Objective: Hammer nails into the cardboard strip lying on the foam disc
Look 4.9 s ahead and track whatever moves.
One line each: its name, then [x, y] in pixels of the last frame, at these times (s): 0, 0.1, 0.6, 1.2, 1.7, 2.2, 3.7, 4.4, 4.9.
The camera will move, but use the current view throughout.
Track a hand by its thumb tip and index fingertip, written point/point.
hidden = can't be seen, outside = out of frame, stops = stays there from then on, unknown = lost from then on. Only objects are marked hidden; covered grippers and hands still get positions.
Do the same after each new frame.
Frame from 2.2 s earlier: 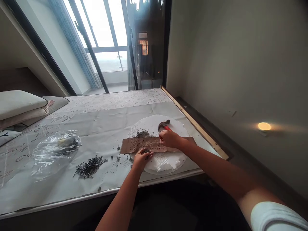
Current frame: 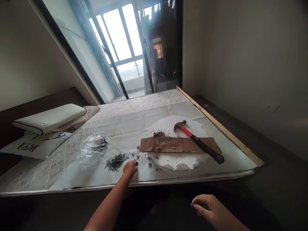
red and black claw hammer: [195, 139] [195, 139] [195, 139] [195, 139] [195, 139] [193, 137] [191, 130] [178, 154] [177, 154]
thin metal nail: hidden hidden hidden hidden [130, 156] [151, 150] [160, 145] stops
left hand: [136, 167]/[138, 163] [135, 166]/[136, 163] [133, 165]/[134, 166] [134, 166]/[135, 166] [132, 159]/[132, 158] [154, 151]/[154, 153] [162, 146]/[163, 146] stops
right hand: [194, 206]/[192, 210] [195, 206]/[193, 210] [198, 206]/[196, 211] [198, 205]/[197, 211] [210, 183]/[208, 187] [214, 157]/[208, 147] [200, 149]/[197, 143] [198, 186]/[189, 172] [193, 184]/[186, 172]

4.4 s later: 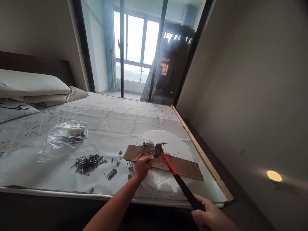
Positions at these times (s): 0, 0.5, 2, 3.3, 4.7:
left hand: [152, 160]/[153, 162] [152, 160]/[154, 162] [152, 162]/[154, 162] [114, 170]/[116, 171] [154, 159]/[156, 160]

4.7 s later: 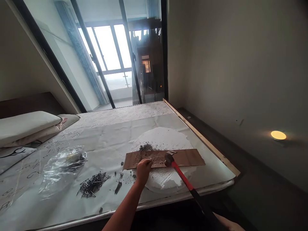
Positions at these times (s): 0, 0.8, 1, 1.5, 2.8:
left hand: [152, 162]/[154, 162] [154, 163]/[155, 165] [154, 164]/[155, 165] [154, 165]/[155, 165] [154, 167]/[156, 169]

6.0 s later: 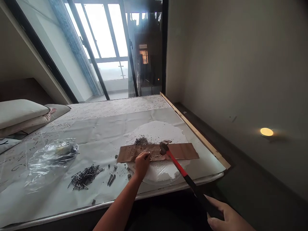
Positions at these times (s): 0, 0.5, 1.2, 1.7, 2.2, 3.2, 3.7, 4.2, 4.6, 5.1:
red and black claw hammer: hidden [179, 174] [172, 168] [168, 175] [171, 173] [169, 171] [176, 174] [181, 176] stops
thin metal nail: hidden hidden hidden hidden hidden hidden hidden hidden [105, 174] [150, 155]
left hand: [150, 155]/[152, 156] [152, 156]/[153, 157] [150, 158]/[153, 159] [151, 159]/[153, 160] [151, 159]/[153, 160] [146, 159]/[149, 157] [108, 170]/[110, 167] [110, 183]/[110, 185] [109, 178]/[110, 176] [152, 157]/[153, 158]

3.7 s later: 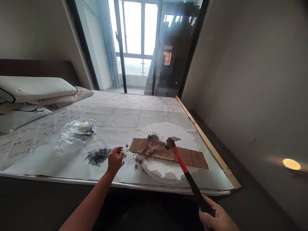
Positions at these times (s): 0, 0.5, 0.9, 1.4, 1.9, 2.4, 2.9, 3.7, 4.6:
thin metal nail: hidden hidden [118, 156] [162, 150] [163, 149] [163, 151] [163, 151] [163, 154] [162, 149]
left hand: [122, 153]/[124, 151] [119, 164]/[119, 167] [120, 160]/[121, 159] [163, 152]/[164, 153] [164, 151]/[165, 152] [164, 152]/[166, 154] [164, 153]/[165, 154] [163, 155]/[166, 156] [161, 153]/[163, 151]
right hand: [198, 211]/[189, 198] [200, 212]/[194, 200] [201, 211]/[192, 196] [201, 211]/[191, 194] [203, 212]/[191, 193] [202, 210]/[192, 193] [201, 210]/[189, 190] [195, 207]/[186, 190] [199, 212]/[185, 189]

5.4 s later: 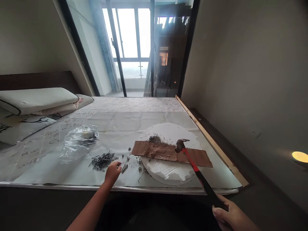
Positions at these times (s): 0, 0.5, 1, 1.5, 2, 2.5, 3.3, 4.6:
red and black claw hammer: [197, 171] [199, 175] [199, 175] [200, 172] [200, 171] [200, 172] [194, 166] [183, 176]
thin metal nail: hidden hidden [126, 156] [162, 148] [168, 149] [168, 151] [168, 153] hidden
left hand: [121, 166]/[122, 165] [122, 170]/[122, 171] [128, 161]/[129, 156] [165, 150]/[165, 152] [169, 151]/[171, 153] [170, 153]/[171, 155] [168, 156]/[170, 158] [129, 158]/[131, 156]
right hand: [210, 208]/[203, 192] [212, 210]/[205, 196] [212, 210]/[204, 195] [216, 208]/[203, 189] [218, 207]/[203, 188] [218, 209]/[204, 188] [209, 205]/[199, 187] [201, 213]/[188, 193]

